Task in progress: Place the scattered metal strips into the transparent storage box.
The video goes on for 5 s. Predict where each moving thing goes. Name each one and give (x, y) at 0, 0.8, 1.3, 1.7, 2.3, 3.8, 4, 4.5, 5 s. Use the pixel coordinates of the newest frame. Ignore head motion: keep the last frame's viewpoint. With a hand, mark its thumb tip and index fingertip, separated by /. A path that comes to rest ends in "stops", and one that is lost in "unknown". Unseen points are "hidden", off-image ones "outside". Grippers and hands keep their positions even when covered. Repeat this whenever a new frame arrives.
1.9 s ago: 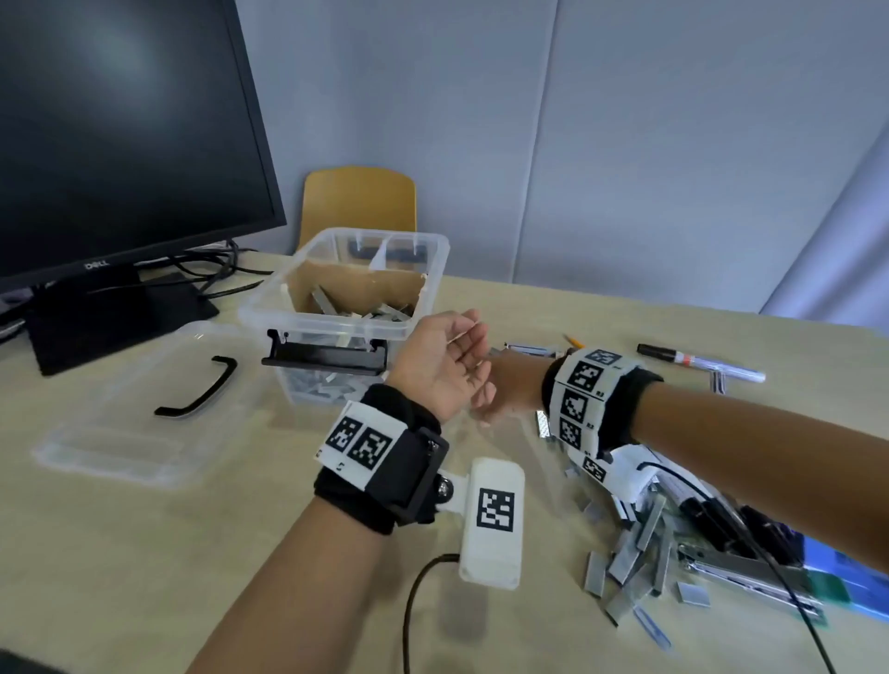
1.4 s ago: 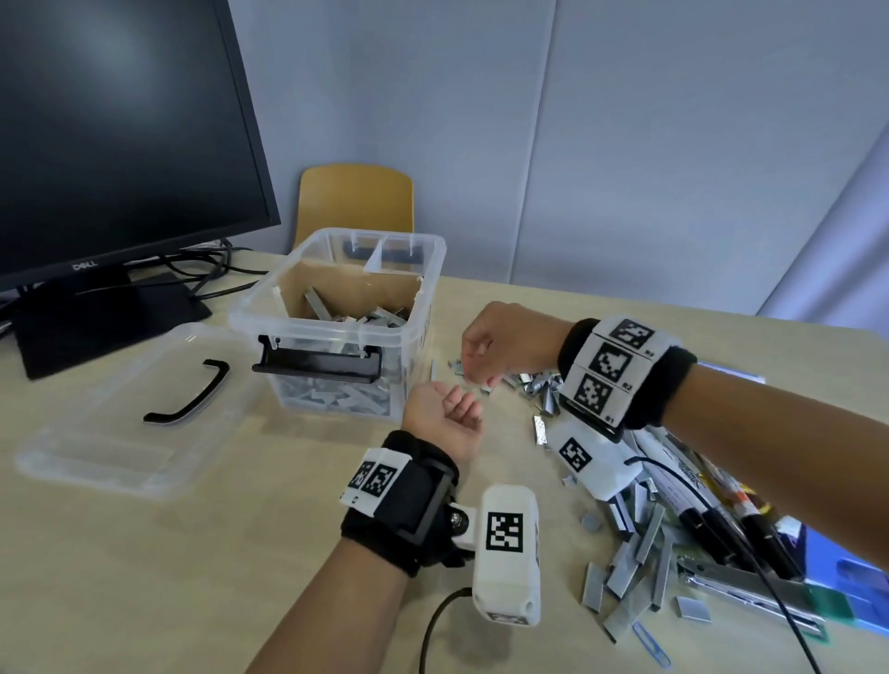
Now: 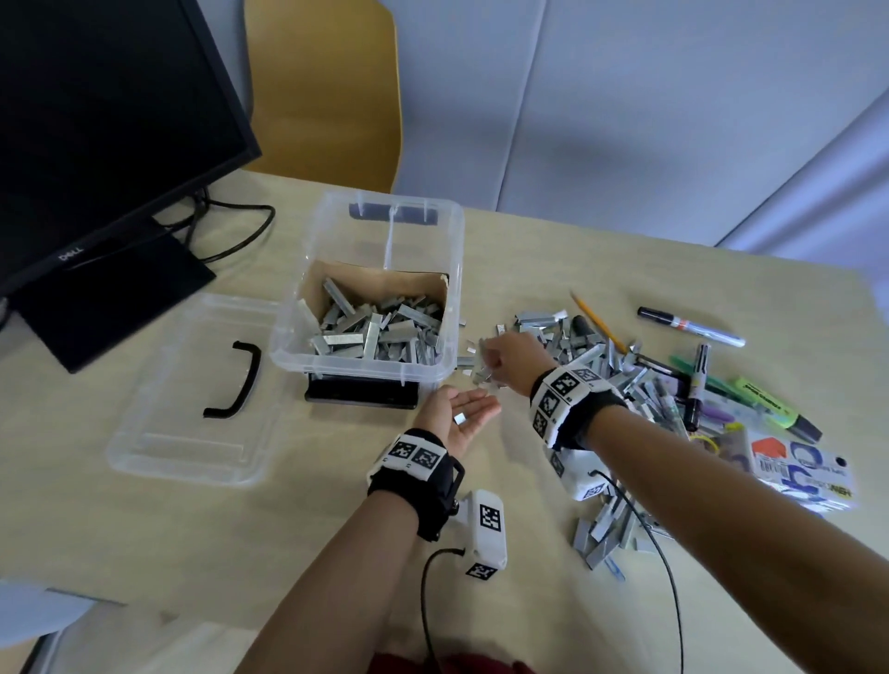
small bunch of metal strips: (460, 417) (439, 418) (433, 413) (442, 412) (426, 414) (433, 418) (436, 420) (432, 416) (430, 416)
single metal strip: hidden (452, 350) (452, 350) (452, 350) (452, 350) (461, 352) (471, 366) hidden hidden
left hand: (460, 391)/(486, 396) (440, 384)/(451, 396) (431, 384)/(450, 391) (444, 381)/(463, 388) (426, 384)/(437, 397) (432, 388)/(442, 401) (431, 389)/(446, 402) (426, 384)/(444, 399) (422, 379)/(443, 400)
right hand: (502, 368)/(497, 374) (473, 383)/(462, 358) (475, 387)/(481, 376) (473, 389)/(479, 377) (477, 407)/(469, 378) (478, 356)/(472, 352) (481, 375)/(483, 368) (474, 372)/(467, 369) (467, 390)/(464, 395)

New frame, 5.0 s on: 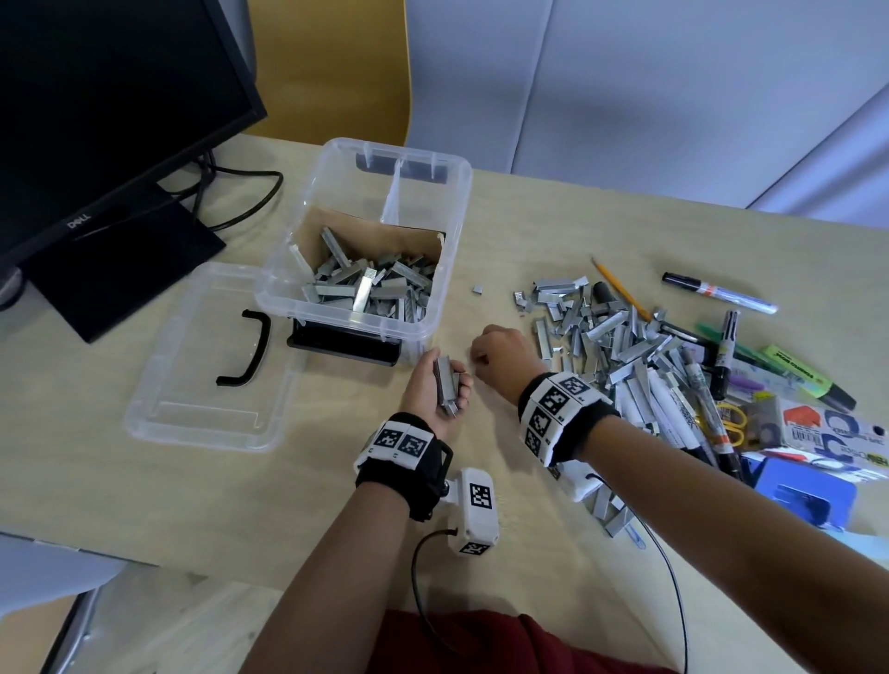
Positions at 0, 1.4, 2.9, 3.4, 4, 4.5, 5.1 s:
small bunch of metal strips: hidden hidden hidden (528, 371) (486, 372) (484, 375) (485, 381)
left hand: (437, 348)/(459, 369) (394, 215)/(399, 221) (514, 300)/(524, 302) (526, 330)/(546, 335) (487, 339)/(494, 355) (473, 340)/(498, 353) (482, 348)/(494, 363)
right hand: (483, 360)/(480, 365) (513, 365)/(502, 376) (565, 307)/(584, 319) (521, 330)/(527, 324) (544, 358)/(535, 353) (524, 354)/(524, 349) (555, 355)/(547, 357)

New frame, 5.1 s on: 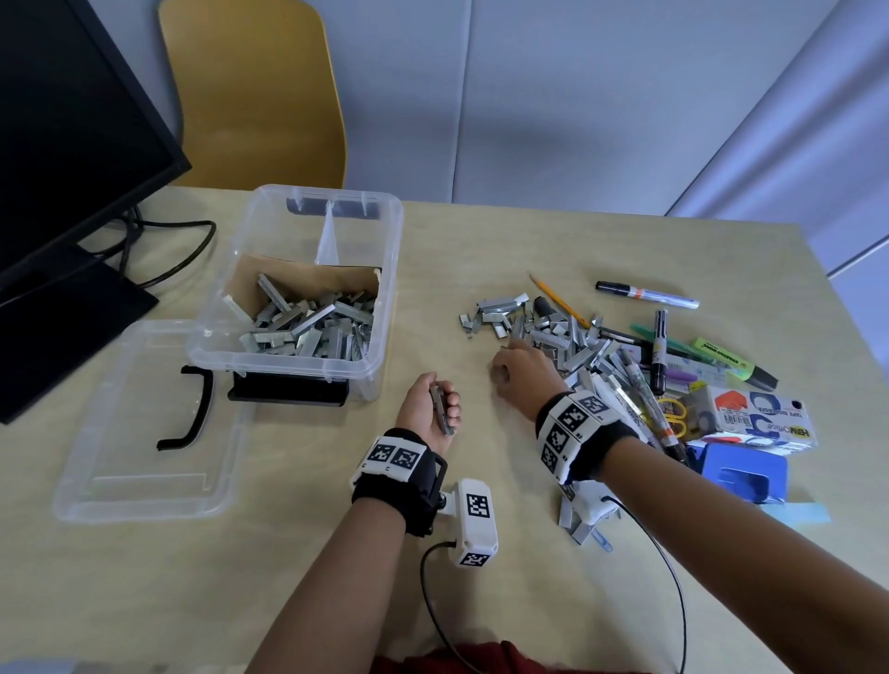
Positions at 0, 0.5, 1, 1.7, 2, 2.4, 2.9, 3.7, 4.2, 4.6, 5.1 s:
transparent storage box: (304, 292) (304, 292) (304, 292) (304, 292) (304, 292) (304, 292) (304, 292) (304, 292) (304, 292) (336, 303) (332, 300)
small bunch of metal strips: (440, 407) (456, 409) (458, 401) (466, 371) (470, 357) (475, 337) (310, 306) hidden hidden hidden hidden
handful of metal strips: hidden hidden hidden hidden hidden (542, 342) (520, 340) (348, 292) hidden hidden hidden
left hand: (434, 375)/(447, 389) (447, 371)/(471, 385) (461, 364)/(455, 387) (473, 314)/(464, 307) (464, 330)/(453, 333) (468, 317)/(465, 331) (308, 268)/(314, 272) (233, 312)/(244, 309) (236, 310)/(247, 316) (268, 296)/(262, 274) (492, 343)/(507, 355)
right hand: (504, 373)/(498, 375) (473, 375)/(470, 369) (509, 353)/(517, 324) (499, 376)/(501, 352) (504, 369)/(502, 355) (534, 329)/(536, 328) (521, 330)/(505, 315) (331, 277)/(331, 276) (334, 303)/(316, 294) (464, 279)/(452, 289) (522, 414)/(515, 387)

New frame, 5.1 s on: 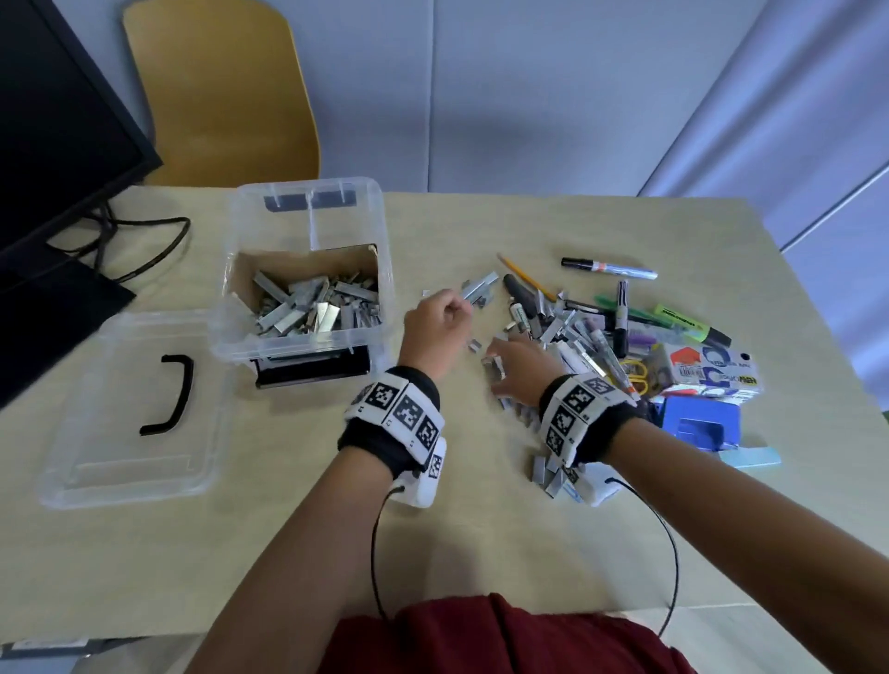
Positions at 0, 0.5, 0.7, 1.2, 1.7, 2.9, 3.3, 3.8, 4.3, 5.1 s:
large bunch of metal strips: hidden hidden (477, 357) (437, 388) (436, 391) (427, 393) (436, 390) (427, 392) (428, 392) (416, 392)
left hand: (460, 312)/(473, 321) (445, 365)/(454, 365) (457, 360)/(471, 361) (429, 357)/(450, 368) (425, 362)/(446, 371) (421, 363)/(437, 370) (436, 359)/(444, 365) (424, 361)/(437, 372) (420, 360)/(437, 370) (413, 358)/(423, 369)
right hand: (495, 383)/(487, 359) (488, 386)/(488, 357) (466, 375)/(462, 346) (486, 366)/(478, 351) (479, 379)/(483, 368) (483, 361)/(480, 361) (444, 368)/(438, 371) (485, 357)/(474, 361) (446, 359)/(451, 359) (467, 360)/(457, 365)

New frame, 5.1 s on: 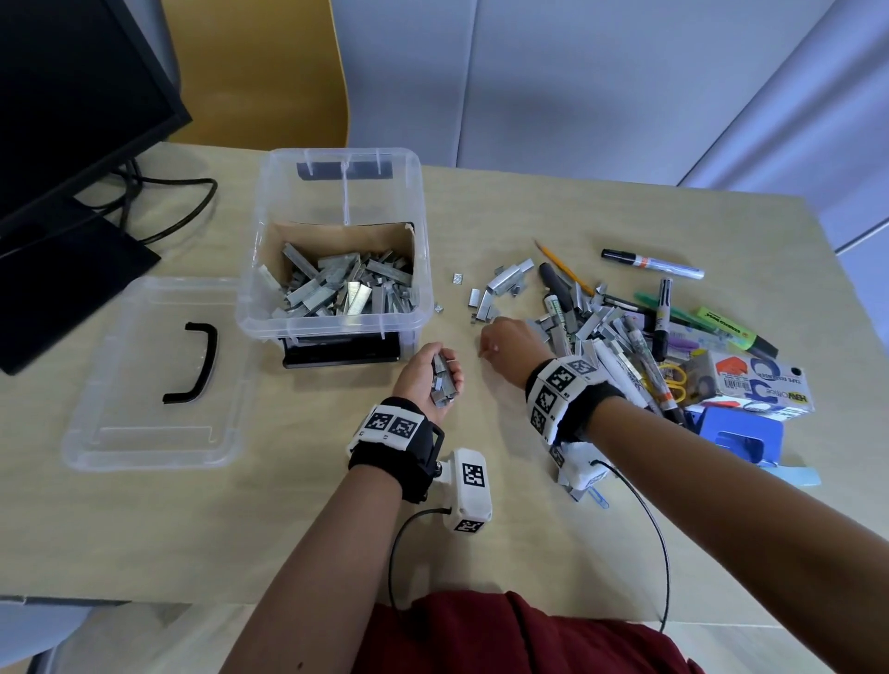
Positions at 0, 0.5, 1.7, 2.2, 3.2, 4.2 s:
large bunch of metal strips: (442, 379) (441, 380) (451, 372) (433, 383) (428, 390) (423, 396)
left hand: (440, 344)/(452, 357) (440, 344)/(452, 357) (455, 337)/(459, 347) (434, 347)/(439, 358) (434, 347)/(436, 363) (432, 355)/(432, 371)
right hand: (496, 350)/(486, 355) (492, 312)/(474, 312) (477, 334)/(472, 327) (469, 366)/(464, 361) (488, 381)/(484, 371) (481, 393)/(472, 389)

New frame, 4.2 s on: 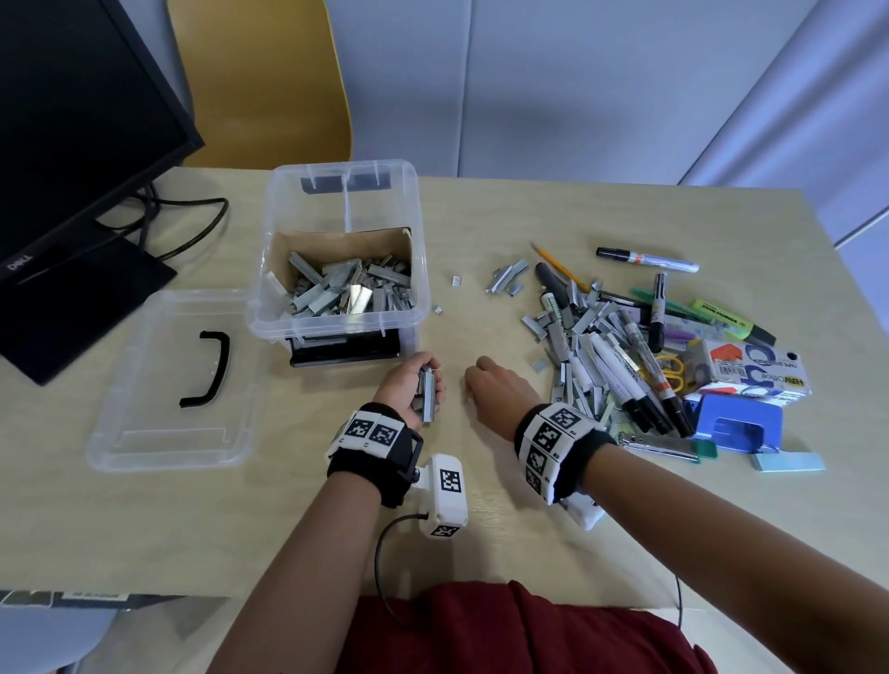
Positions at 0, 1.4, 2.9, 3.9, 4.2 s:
large bunch of metal strips: (425, 393) (324, 249) hidden hidden hidden
left hand: (433, 354)/(433, 368) (316, 213)/(313, 222) (295, 279)/(303, 273) (374, 237)/(381, 222) (492, 273)/(500, 270)
right hand: (482, 389)/(474, 386) (400, 254)/(394, 263) (423, 434)/(426, 434) (517, 351)/(506, 334) (542, 350)/(532, 336)

